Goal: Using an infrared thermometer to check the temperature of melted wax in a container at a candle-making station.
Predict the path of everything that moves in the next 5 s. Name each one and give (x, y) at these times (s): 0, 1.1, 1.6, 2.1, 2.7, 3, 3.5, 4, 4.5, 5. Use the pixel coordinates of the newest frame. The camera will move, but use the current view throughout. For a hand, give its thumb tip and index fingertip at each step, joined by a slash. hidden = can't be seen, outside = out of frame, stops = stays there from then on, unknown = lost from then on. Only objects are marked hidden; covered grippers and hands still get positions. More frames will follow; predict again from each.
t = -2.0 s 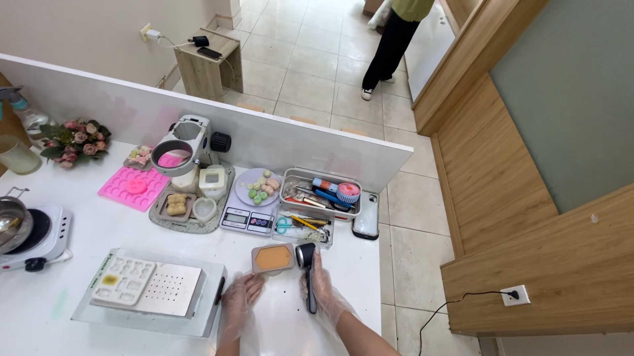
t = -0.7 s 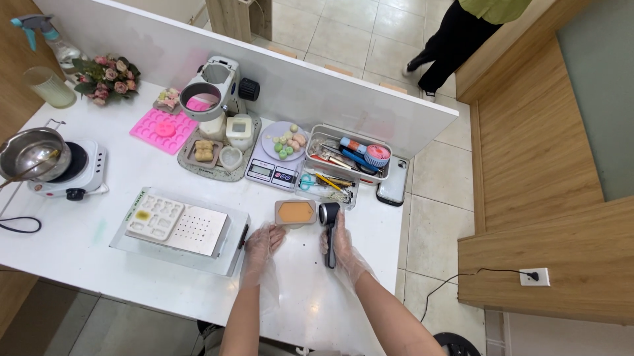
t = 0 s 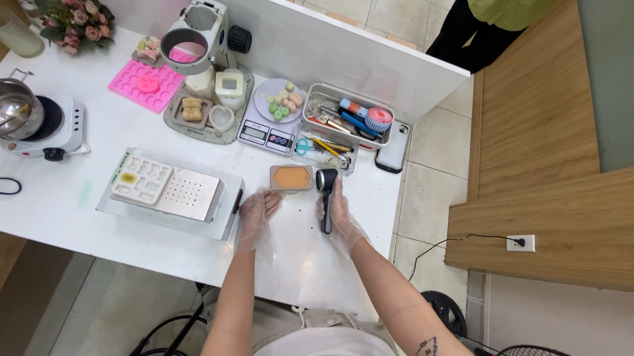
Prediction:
right hand: (341, 176)/(326, 201) (333, 173)/(325, 199) (332, 171)/(323, 196) (332, 172)/(321, 198) (331, 171)/(318, 193) (329, 170)/(315, 190) (330, 171)/(319, 194) stops

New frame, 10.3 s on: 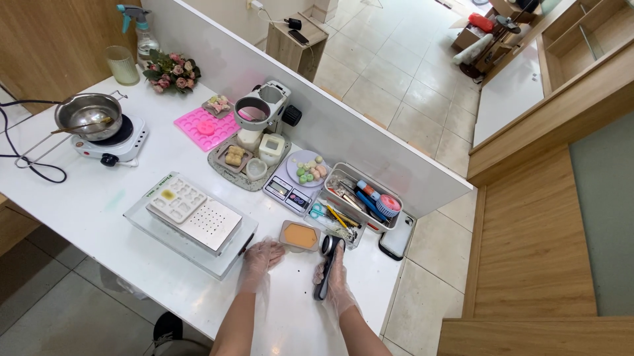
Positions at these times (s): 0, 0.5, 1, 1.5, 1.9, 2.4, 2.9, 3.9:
right hand: (341, 242)/(326, 263) (342, 242)/(327, 265) (343, 242)/(327, 265) (344, 240)/(326, 265) (344, 240)/(326, 264) (343, 240)/(326, 261) (344, 236)/(327, 259) (344, 239)/(320, 250)

